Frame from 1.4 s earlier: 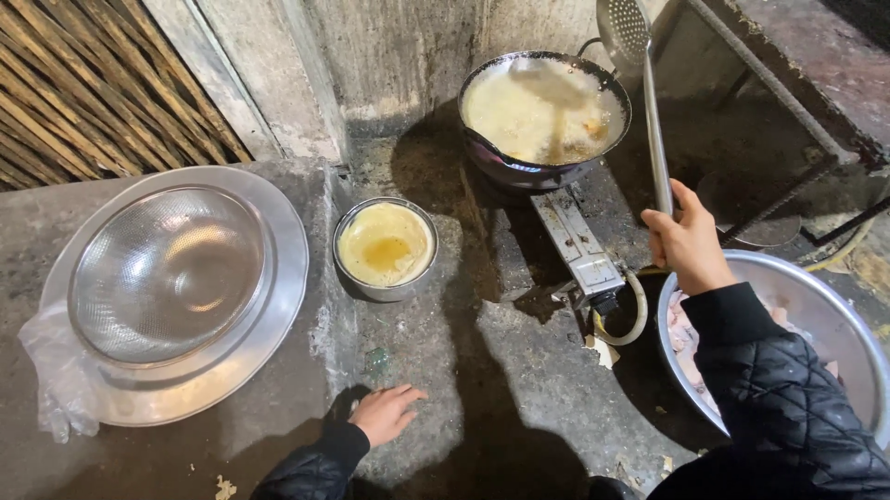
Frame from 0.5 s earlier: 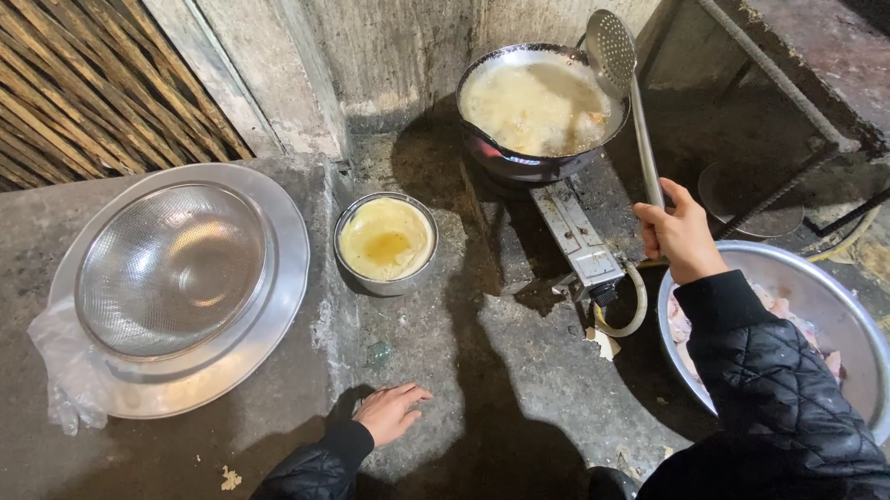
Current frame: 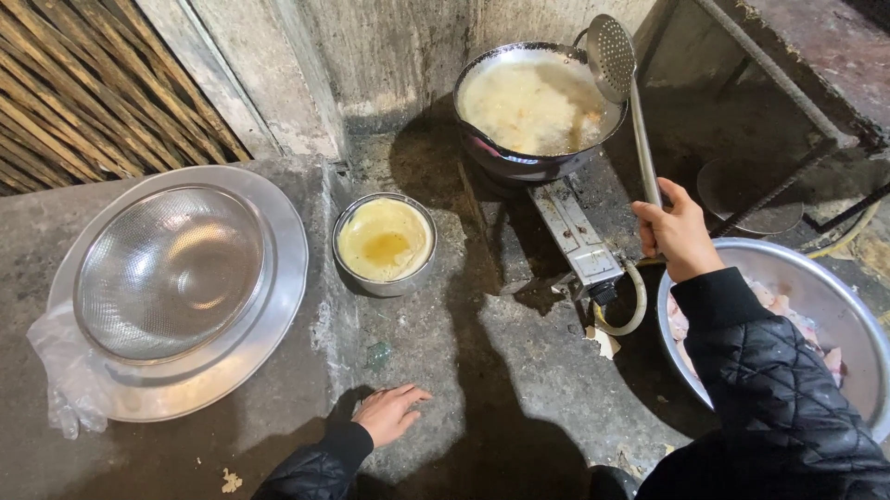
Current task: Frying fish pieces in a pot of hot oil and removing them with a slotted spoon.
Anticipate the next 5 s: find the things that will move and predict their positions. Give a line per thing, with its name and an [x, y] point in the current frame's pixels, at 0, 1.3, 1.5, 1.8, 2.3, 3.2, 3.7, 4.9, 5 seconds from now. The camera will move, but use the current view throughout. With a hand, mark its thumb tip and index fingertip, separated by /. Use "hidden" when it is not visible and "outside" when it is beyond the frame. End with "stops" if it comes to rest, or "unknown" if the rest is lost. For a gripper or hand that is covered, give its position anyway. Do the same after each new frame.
metal slotted spoon: [636, 106] [635, 107] [635, 107] [633, 108] [632, 109] [633, 109] [629, 111] [617, 130] [618, 131]
right hand: [635, 205]/[654, 180] [634, 206]/[653, 179] [633, 206]/[653, 178] [632, 205]/[643, 182] [631, 206]/[640, 183] [632, 205]/[641, 184] [629, 204]/[640, 203] stops

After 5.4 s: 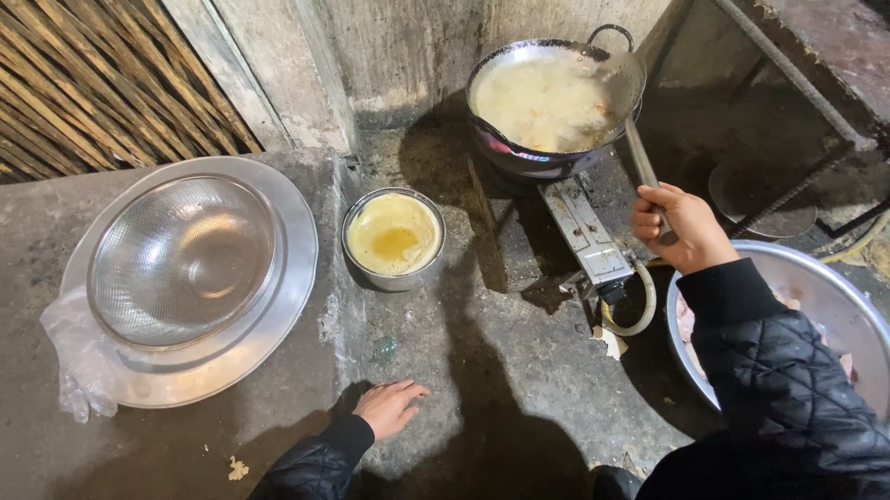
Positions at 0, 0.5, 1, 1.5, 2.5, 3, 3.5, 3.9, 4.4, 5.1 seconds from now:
metal slotted spoon: [631, 131] [617, 151] [596, 157] [569, 150] [574, 153] [574, 152] [577, 148] [598, 145] [641, 120] [605, 128]
batch of golden fried fish pieces: [553, 103] [553, 103] [546, 98] [535, 97] [539, 99] [542, 99] [541, 102] [563, 101] [610, 79] [567, 82]
right hand: [640, 191]/[654, 194] [651, 172]/[660, 175] [639, 181]/[621, 182] [611, 181]/[590, 179] [611, 175]/[592, 177] [608, 179]/[591, 178] [622, 186]/[600, 181] [645, 183]/[619, 180] [683, 176]/[672, 169] [624, 192]/[640, 184]

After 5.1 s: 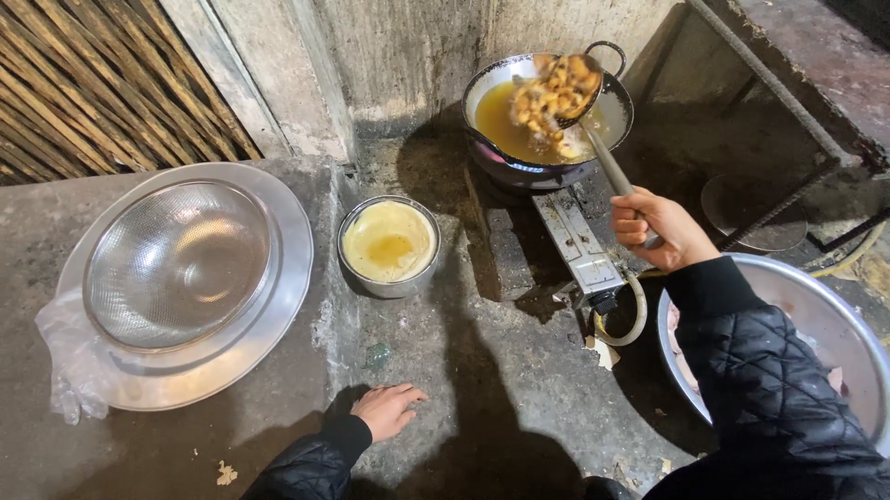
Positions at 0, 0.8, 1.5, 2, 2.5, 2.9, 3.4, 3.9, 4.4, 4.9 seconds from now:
metal slotted spoon: [595, 142] [562, 135] [562, 122] [547, 138] [553, 141] [565, 127] [580, 129] [588, 106] [581, 127] [589, 114]
batch of golden fried fish pieces: [555, 97] [513, 110] [513, 125] stops
left hand: [411, 412]/[426, 401] [409, 410]/[423, 399] [411, 408]/[424, 396] [411, 409]/[424, 396] [412, 406]/[425, 396] [409, 409]/[423, 397] [408, 410]/[422, 398] [407, 411]/[420, 399] [412, 420]/[427, 372] [412, 412]/[423, 376]
right hand: [613, 203]/[629, 196] [589, 224]/[594, 211] [599, 227]/[592, 201] [586, 238]/[583, 207] [586, 239]/[596, 204] [596, 230]/[596, 199] [602, 231]/[608, 195] [609, 227]/[623, 182] [615, 236]/[622, 192] [614, 220]/[634, 181]

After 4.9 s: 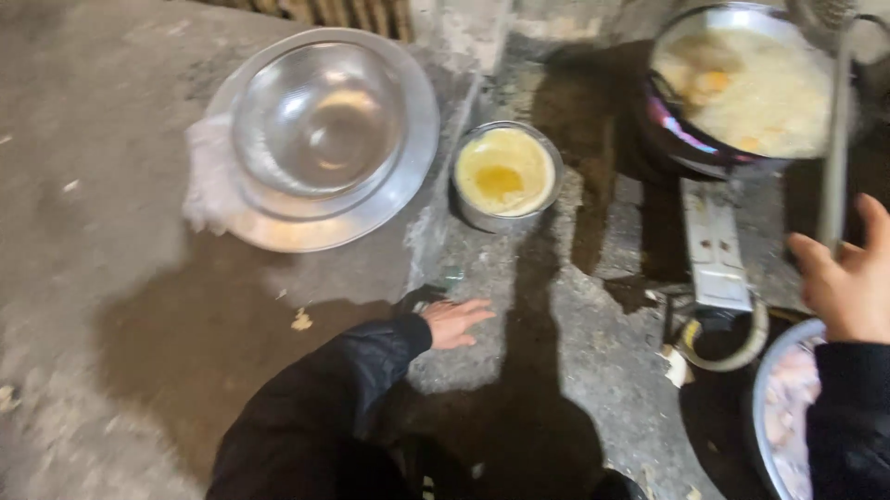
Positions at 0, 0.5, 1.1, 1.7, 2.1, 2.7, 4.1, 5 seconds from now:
metal slotted spoon: [840, 97] outside outside [873, 134] [827, 111] outside outside outside
left hand: [472, 340]/[493, 313] [470, 340]/[493, 319] outside [768, 381]/[876, 481] [643, 266]/[684, 261] [683, 252]/[738, 253] [518, 333]/[538, 294] [541, 339]/[559, 296]
right hand: [797, 238]/[852, 201] [845, 237]/outside [871, 240]/outside [840, 247]/[850, 221] [808, 256]/[825, 222] [881, 253]/outside outside outside

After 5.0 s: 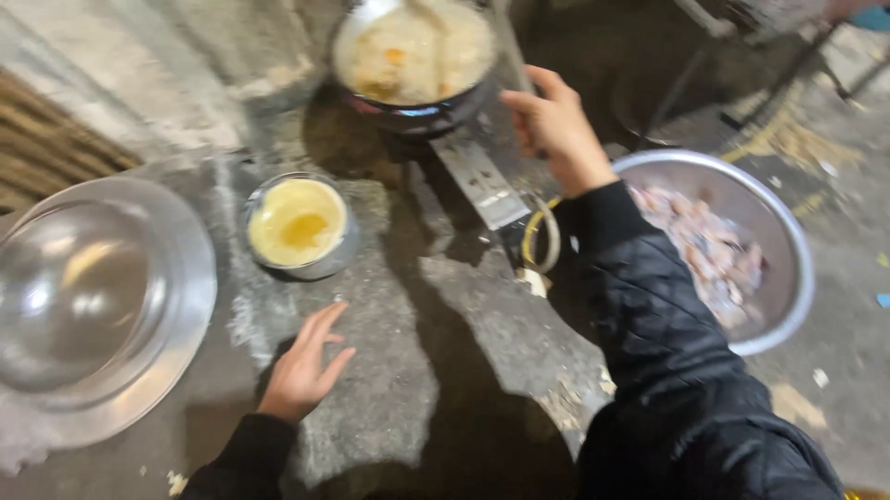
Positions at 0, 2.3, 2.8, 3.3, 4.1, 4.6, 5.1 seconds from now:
metal slotted spoon: [509, 49] [525, 92] [522, 88] [521, 89] [491, 11] [486, 13] [438, 52]
right hand: [506, 95]/[513, 70] [520, 113]/[522, 93] [520, 112]/[522, 98] [517, 114]/[521, 93] [513, 95]/[528, 66] [512, 95]/[515, 76] [492, 120]/[487, 106]

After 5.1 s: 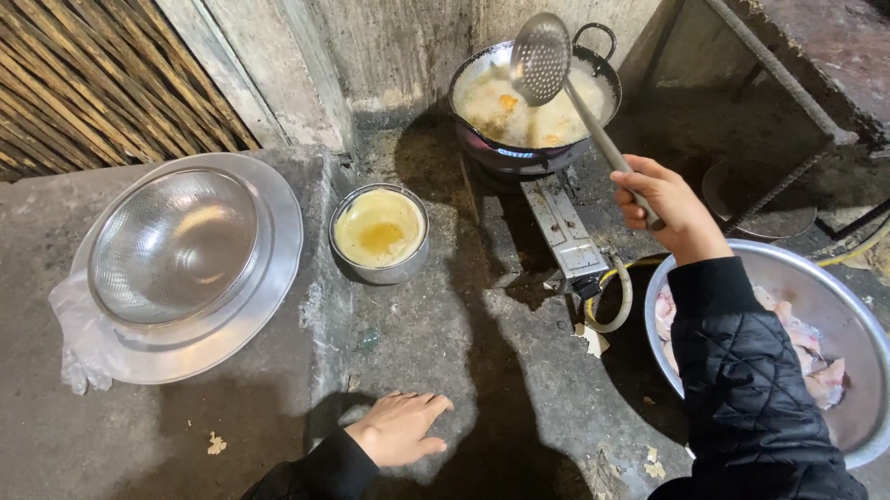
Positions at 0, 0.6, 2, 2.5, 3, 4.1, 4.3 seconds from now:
metal slotted spoon: [578, 107] [570, 112] [576, 116] [612, 90] [643, 90] stops
right hand: [615, 176]/[610, 163] [628, 184]/[620, 169] [649, 186]/[632, 167] [647, 170]/[651, 142] [663, 159]/[672, 134] stops

